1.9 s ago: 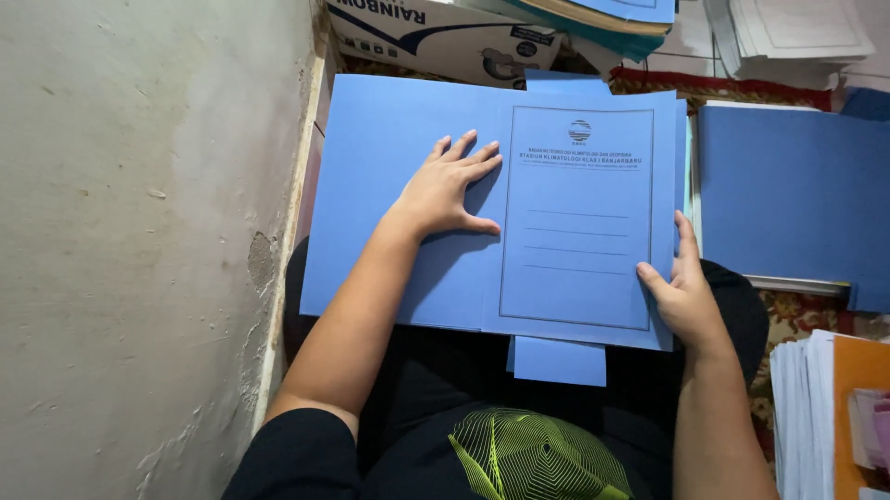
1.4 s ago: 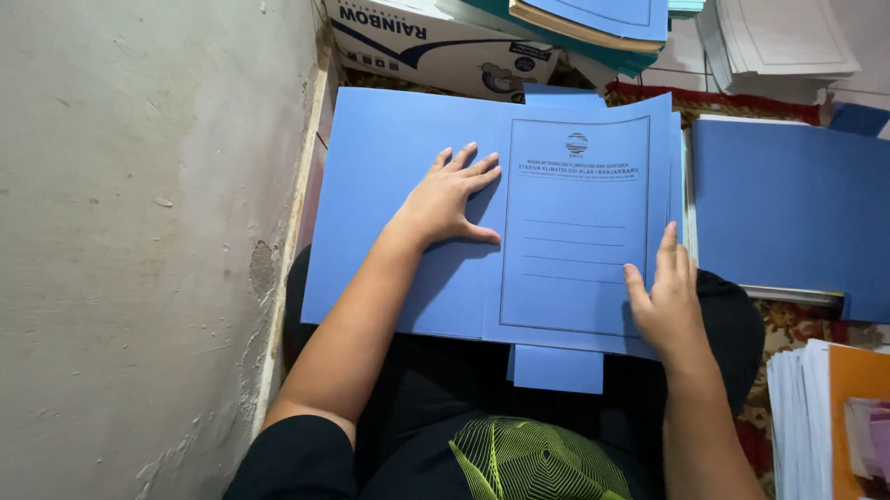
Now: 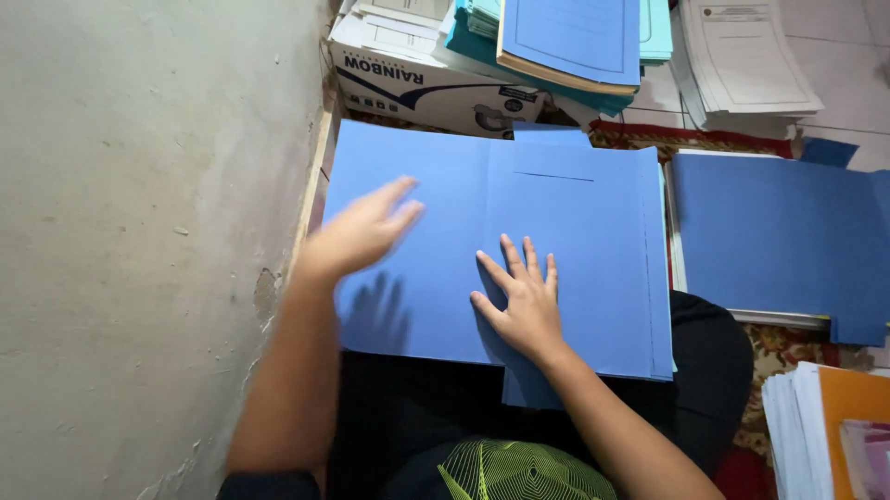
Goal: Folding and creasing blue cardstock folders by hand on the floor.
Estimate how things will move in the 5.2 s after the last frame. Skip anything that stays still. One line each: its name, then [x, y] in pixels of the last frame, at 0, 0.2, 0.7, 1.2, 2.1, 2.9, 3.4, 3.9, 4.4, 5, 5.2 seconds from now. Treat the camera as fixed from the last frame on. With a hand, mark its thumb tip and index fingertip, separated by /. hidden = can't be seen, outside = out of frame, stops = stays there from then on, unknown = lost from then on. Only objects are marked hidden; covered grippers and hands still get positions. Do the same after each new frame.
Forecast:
left hand: [416, 208]/[413, 186] [500, 259]/[498, 223] [510, 195]/[513, 165] [515, 190]/[511, 162] [512, 193]/[511, 164] [536, 206]/[512, 164] [549, 216]/[516, 163] [548, 223]/[514, 163] [549, 221]/[507, 158] stops
right hand: [474, 298]/[478, 257] [478, 290]/[480, 262] [501, 287]/[509, 254] [613, 358]/[602, 304] [638, 354]/[672, 313] [649, 346]/[639, 311] [580, 268]/[620, 238] [602, 240]/[617, 207] [604, 235]/[620, 203] [607, 184]/[620, 156] [604, 182]/[619, 152]

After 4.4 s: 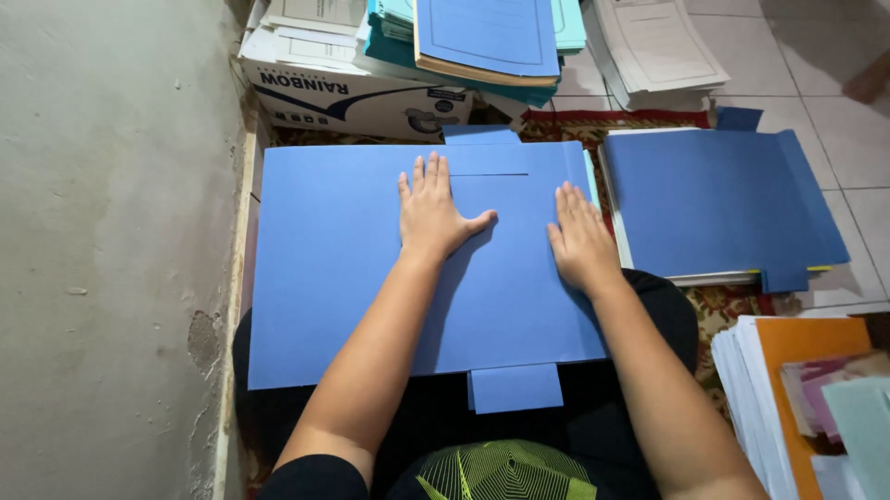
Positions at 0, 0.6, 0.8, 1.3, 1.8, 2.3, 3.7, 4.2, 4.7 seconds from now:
left hand: [493, 219]/[442, 161] [491, 217]/[443, 165] [490, 213]/[443, 164] [491, 209]/[444, 161] [487, 205]/[443, 162] [487, 202]/[443, 161] [464, 194]/[439, 161] stops
right hand: [548, 226]/[559, 192] [545, 175]/[554, 145] [542, 173]/[552, 141] [557, 302]/[568, 261] [527, 175]/[541, 143] [549, 294]/[557, 252] [549, 353]/[549, 331] [546, 329]/[552, 332] [544, 324]/[551, 337]

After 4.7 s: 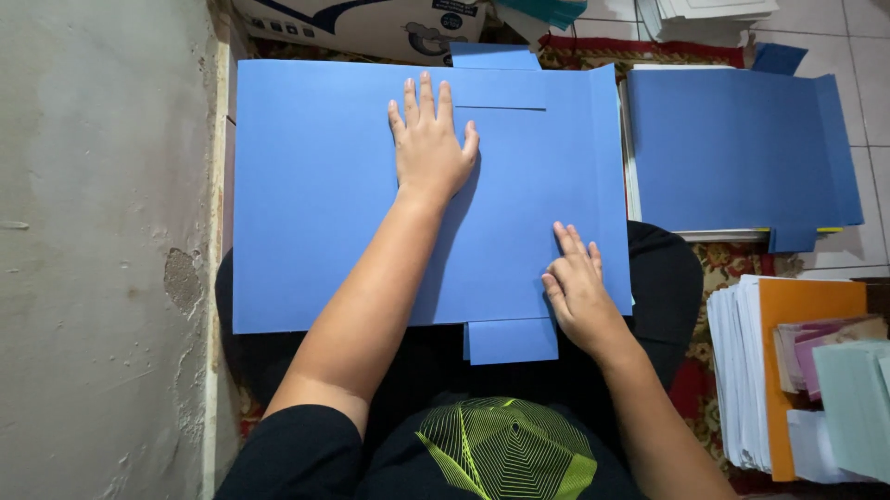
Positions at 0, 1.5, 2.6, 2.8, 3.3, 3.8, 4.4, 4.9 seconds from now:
right hand: [546, 277]/[551, 291] [498, 340]/[472, 267] [448, 323]/[462, 260] [486, 299]/[514, 244] [519, 139]/[554, 110] [513, 129]/[524, 75] [458, 90]/[476, 72] [449, 75]/[469, 82]

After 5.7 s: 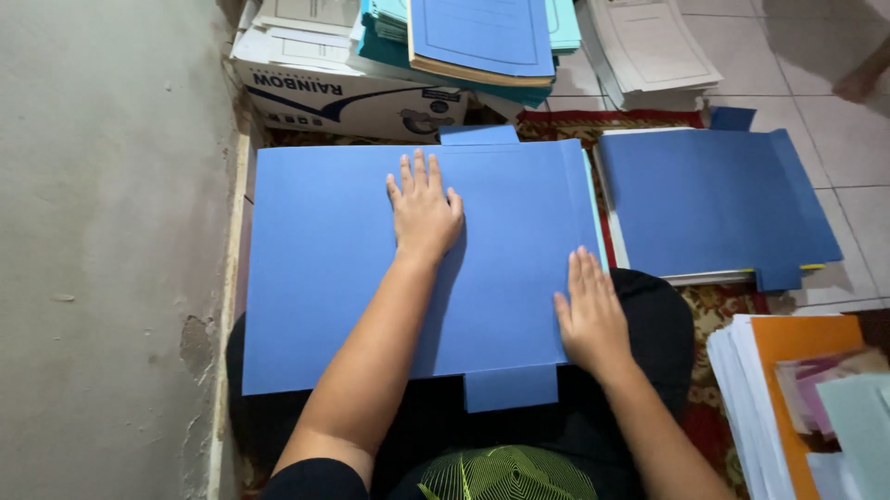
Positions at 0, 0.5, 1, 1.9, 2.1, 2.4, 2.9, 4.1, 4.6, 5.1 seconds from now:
left hand: [450, 195]/[432, 161] [457, 196]/[435, 162] [455, 193]/[434, 159] [450, 197]/[438, 164] [444, 256]/[434, 218] [427, 345]/[419, 302] [433, 183]/[411, 153] [434, 190]/[421, 160] [465, 334]/[460, 291] [444, 156]/[419, 131]
right hand: [558, 296]/[572, 256] [533, 178]/[550, 147] [552, 288]/[567, 248] [454, 197]/[475, 160] [479, 186]/[506, 154] [532, 210]/[569, 182] [524, 221]/[560, 194] [534, 220]/[557, 191] stops

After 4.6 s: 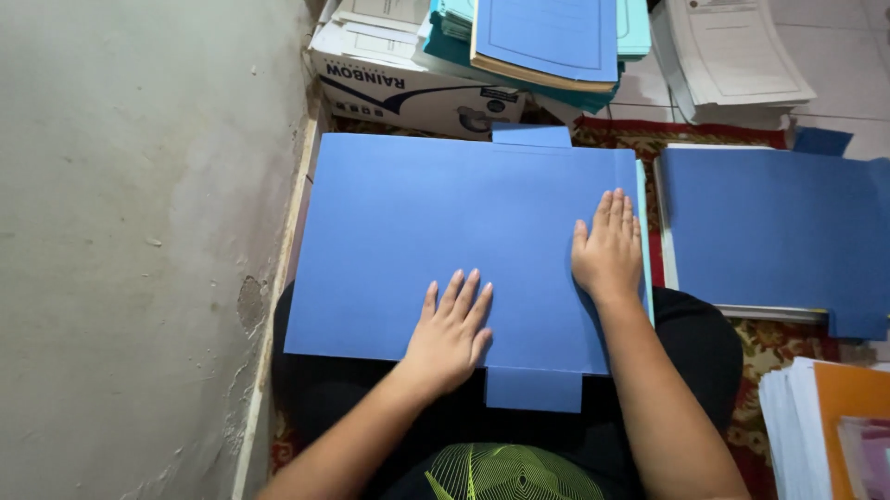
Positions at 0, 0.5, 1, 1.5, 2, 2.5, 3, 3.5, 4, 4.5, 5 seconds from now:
blue cardstock folder: [547, 31] [547, 31] [547, 31] [547, 31] [547, 31] [544, 28] [504, 77] [536, 146] [550, 239] [551, 251] [547, 259]
left hand: [489, 331]/[489, 289] [492, 156]/[471, 130] [482, 189]/[476, 158] [481, 188]/[475, 154] [461, 177]/[466, 162] [458, 177]/[464, 164] [452, 140]/[479, 134] [478, 174]/[475, 138] [482, 277]/[481, 225] [479, 282]/[468, 231] [475, 294]/[472, 238]
right hand: [579, 226]/[608, 197] [580, 229]/[610, 201] [482, 349]/[488, 292] [509, 401]/[491, 308] [507, 76]/[513, 71] [492, 41]/[509, 55] [499, 163]/[507, 171] [592, 268]/[615, 247] [624, 330]/[621, 279] [622, 312]/[637, 275] [616, 323]/[644, 271]

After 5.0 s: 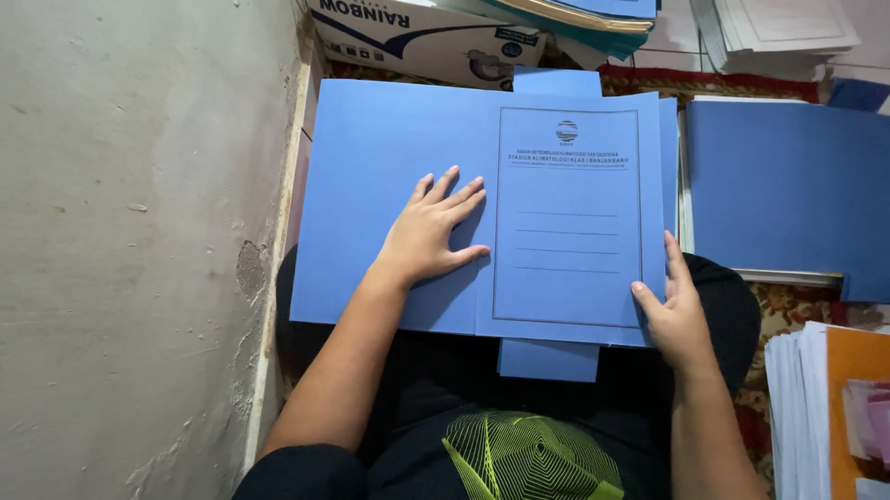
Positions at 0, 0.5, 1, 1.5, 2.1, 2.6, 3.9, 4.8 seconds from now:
blue cardstock folder: [570, 218] [568, 215] [569, 214] [578, 212] [482, 214] [486, 216] [483, 217] [472, 216]
left hand: [488, 255]/[486, 194] [490, 256]/[486, 191] [488, 256]/[485, 192] [487, 254]/[485, 191] [368, 187]/[387, 161] [485, 186]/[482, 154] [498, 138]/[485, 102] [495, 140]/[485, 103]
right hand: [637, 285]/[669, 230] [639, 285]/[668, 236] [625, 286]/[663, 236] [653, 227]/[614, 220] [469, 291]/[471, 234] [472, 284]/[482, 231] [593, 279]/[624, 245] [624, 277]/[649, 254]

